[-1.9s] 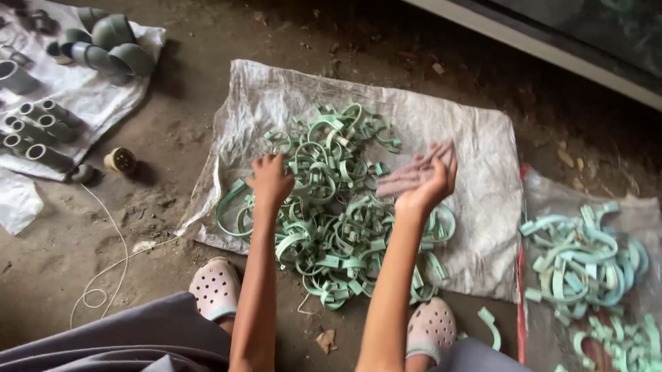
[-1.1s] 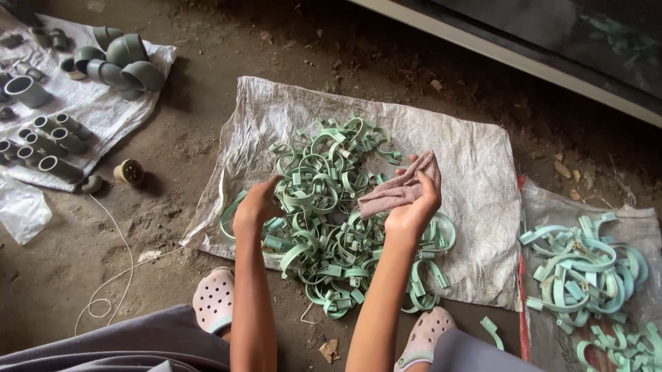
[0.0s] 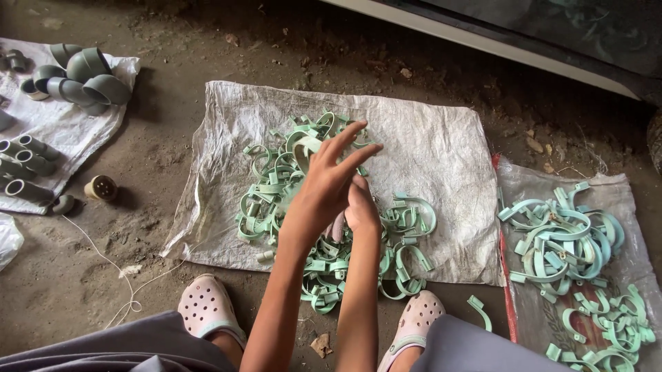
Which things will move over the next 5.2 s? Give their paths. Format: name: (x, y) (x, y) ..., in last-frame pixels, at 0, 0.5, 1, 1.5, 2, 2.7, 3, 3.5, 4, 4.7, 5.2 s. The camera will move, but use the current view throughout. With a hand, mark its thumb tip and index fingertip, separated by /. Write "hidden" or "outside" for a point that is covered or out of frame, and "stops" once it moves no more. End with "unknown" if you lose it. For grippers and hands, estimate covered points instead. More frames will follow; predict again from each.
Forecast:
pink cloth rag: (340, 219) (351, 184) (395, 169) (413, 169) (392, 174) (366, 154) (357, 150) (329, 143) (338, 166) (340, 176) (338, 149)
large mint-green plastic pipe clamp: (302, 160) (360, 153) (410, 176) (357, 161) (341, 153) (339, 146) (325, 139) (315, 133) stops
left hand: (345, 176)/(379, 150) (399, 212)/(441, 189) (358, 146)/(379, 146) (340, 141)/(377, 165) (313, 144)/(348, 172) (334, 157)/(327, 197) (327, 149)/(323, 188) (308, 139)/(309, 174) (316, 141)/(319, 167) (317, 135)/(324, 170) (327, 138)/(323, 176)
right hand: (337, 168)/(335, 160) (357, 162)/(363, 152) (407, 149)/(411, 142) (415, 165)/(424, 147) (412, 154)/(416, 145) (379, 145)/(362, 153) (360, 132)/(347, 143) (333, 129)/(322, 146) (329, 132)/(323, 141) (327, 135)/(317, 148) (341, 132)/(332, 139)

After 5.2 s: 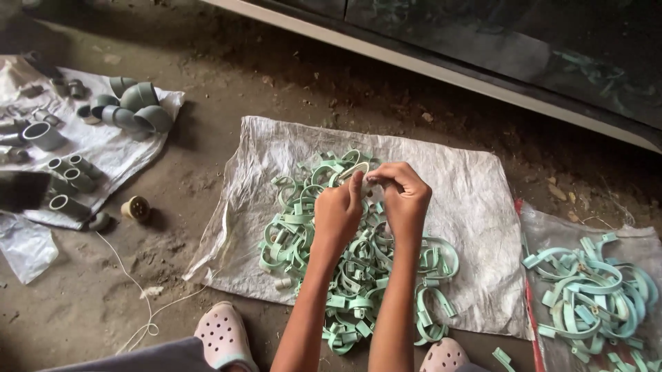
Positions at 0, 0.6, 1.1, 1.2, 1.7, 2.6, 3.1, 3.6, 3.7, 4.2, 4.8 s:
pink cloth rag: (374, 186) (382, 202) (400, 205) (402, 207) (391, 218) (390, 211) (395, 206) (398, 200) (397, 201) (406, 216) (401, 215)
large mint-green plastic pipe clamp: (354, 172) (364, 176) (374, 184) (375, 185) (372, 187) (372, 185) (371, 199) (372, 195) (373, 195) (377, 191) (378, 178)
left hand: (363, 175)/(355, 210) (369, 179)/(370, 208) (388, 192)/(380, 216) (390, 194)/(381, 217) (383, 193)/(374, 220) (383, 195)/(379, 216) (387, 206)/(385, 223) (383, 204)/(391, 223) (379, 202)/(389, 221) (348, 184)/(379, 209) (332, 185)/(392, 192)
right hand: (378, 170)/(370, 177) (386, 178)/(382, 179) (394, 189)/(392, 187) (397, 190)/(396, 188) (397, 193)/(399, 190) (393, 190)/(398, 188) (393, 200)/(395, 198) (396, 198)/(397, 195) (397, 201)/(398, 197) (428, 194)/(427, 192) (409, 195)/(406, 191)

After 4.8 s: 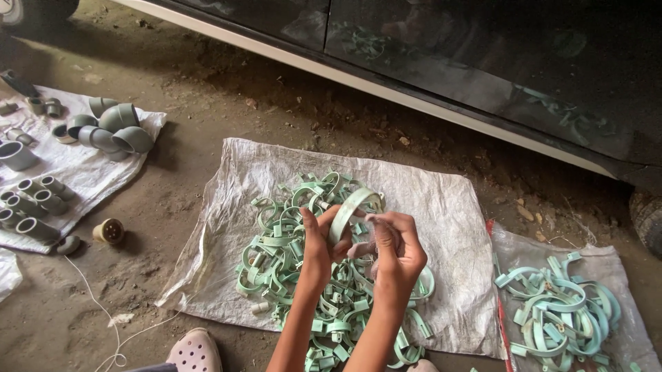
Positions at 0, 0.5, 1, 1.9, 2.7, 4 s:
pink cloth rag: (370, 243) (366, 231) (347, 218) (349, 252) (406, 271) (358, 232)
large mint-green plastic pipe clamp: (350, 207) (347, 211) (333, 209) (320, 201) (371, 192) (345, 196)
left hand: (305, 213)/(364, 220) (345, 207)/(365, 199) (333, 209)/(352, 209) (318, 202)/(334, 197) (368, 183)/(395, 180) (334, 180)/(356, 179)
right hand: (377, 223)/(375, 220) (370, 212)/(367, 212) (349, 207)/(344, 214) (351, 245)/(343, 245) (395, 263)/(376, 254) (354, 230)/(344, 231)

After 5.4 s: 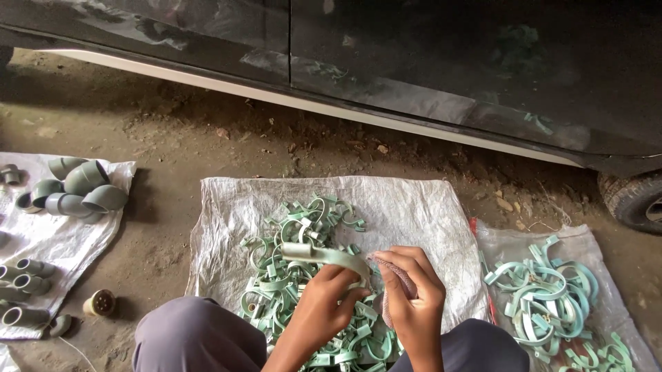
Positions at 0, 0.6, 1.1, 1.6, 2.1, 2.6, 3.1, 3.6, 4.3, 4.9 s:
pink cloth rag: (394, 281) (379, 266) (409, 280) (390, 289) (424, 291) (411, 279) (401, 269) (406, 332) (397, 304) (394, 305)
large mint-green plastic pipe clamp: (336, 258) (358, 245) (390, 282) (364, 281) (406, 277) (466, 270) (375, 270) (356, 303) (326, 250) (326, 262)
left hand: (367, 292)/(363, 283) (372, 296)/(369, 292) (380, 308)/(367, 326) (348, 290)/(351, 318) (395, 278)/(383, 311) (506, 296)/(455, 302) (361, 253)/(343, 282) (364, 317)/(357, 293) (278, 259)/(296, 252) (303, 277)/(311, 271)
right hand: (384, 265)/(376, 256) (382, 268)/(367, 258) (407, 256)/(393, 251) (390, 271)/(374, 273) (428, 262)/(412, 254) (470, 285)/(434, 250) (397, 262)/(381, 265) (416, 295)/(407, 277) (398, 303)/(397, 298) (384, 293)/(377, 287)

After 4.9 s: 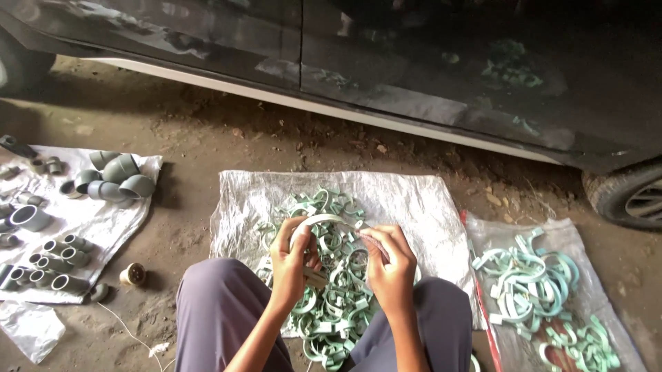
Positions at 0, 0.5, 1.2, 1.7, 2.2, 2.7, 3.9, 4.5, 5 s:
pink cloth rag: (373, 246) (389, 260) (375, 270) (377, 268) (374, 266) (378, 262) (372, 259) (392, 274) (369, 266)
large mint-green plastic pipe clamp: (324, 219) (346, 240) (344, 261) (350, 267) (352, 268) (353, 265) (345, 259) (360, 262) (352, 261)
left hand: (307, 229)/(313, 227) (340, 251)/(343, 239) (353, 269)/(352, 253) (362, 275)/(360, 261) (363, 275)/(360, 259) (364, 273)/(362, 259) (357, 263)/(356, 247) (349, 273)/(352, 252) (353, 271)/(352, 255)
right hand: (365, 238)/(361, 234) (385, 250)/(383, 242) (380, 261)/(361, 257) (382, 260)/(368, 252) (369, 259)/(360, 259) (374, 258)/(366, 250) (368, 251)/(359, 257) (396, 252)/(389, 250) (372, 255)/(359, 260)

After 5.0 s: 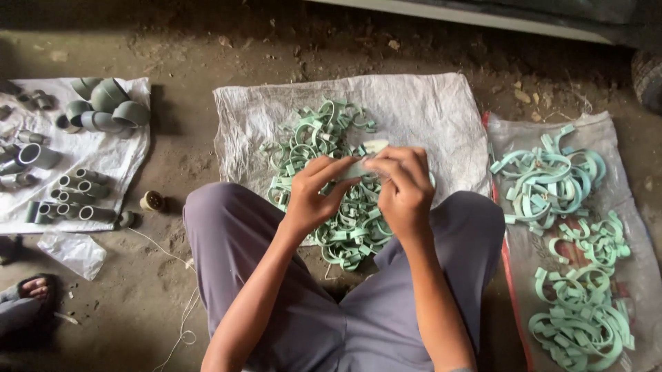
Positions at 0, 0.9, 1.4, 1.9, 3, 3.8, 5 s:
pink cloth rag: (376, 170) (386, 163) (381, 162) (374, 162) (377, 152) (391, 174) (353, 168)
large mint-green plastic pipe clamp: (358, 166) (358, 165) (355, 163) (353, 163) (357, 156) (365, 169) (358, 149)
left hand: (360, 178)/(357, 160) (356, 175)/(357, 159) (354, 174)/(354, 157) (352, 175)/(353, 159) (357, 170)/(354, 151) (366, 181)/(367, 161) (343, 169)/(344, 159)
right hand: (380, 158)/(366, 164) (403, 151)/(381, 158) (400, 153)/(377, 159) (389, 156)/(366, 162) (394, 152)/(374, 149) (390, 150)/(382, 154) (366, 163)/(347, 168)

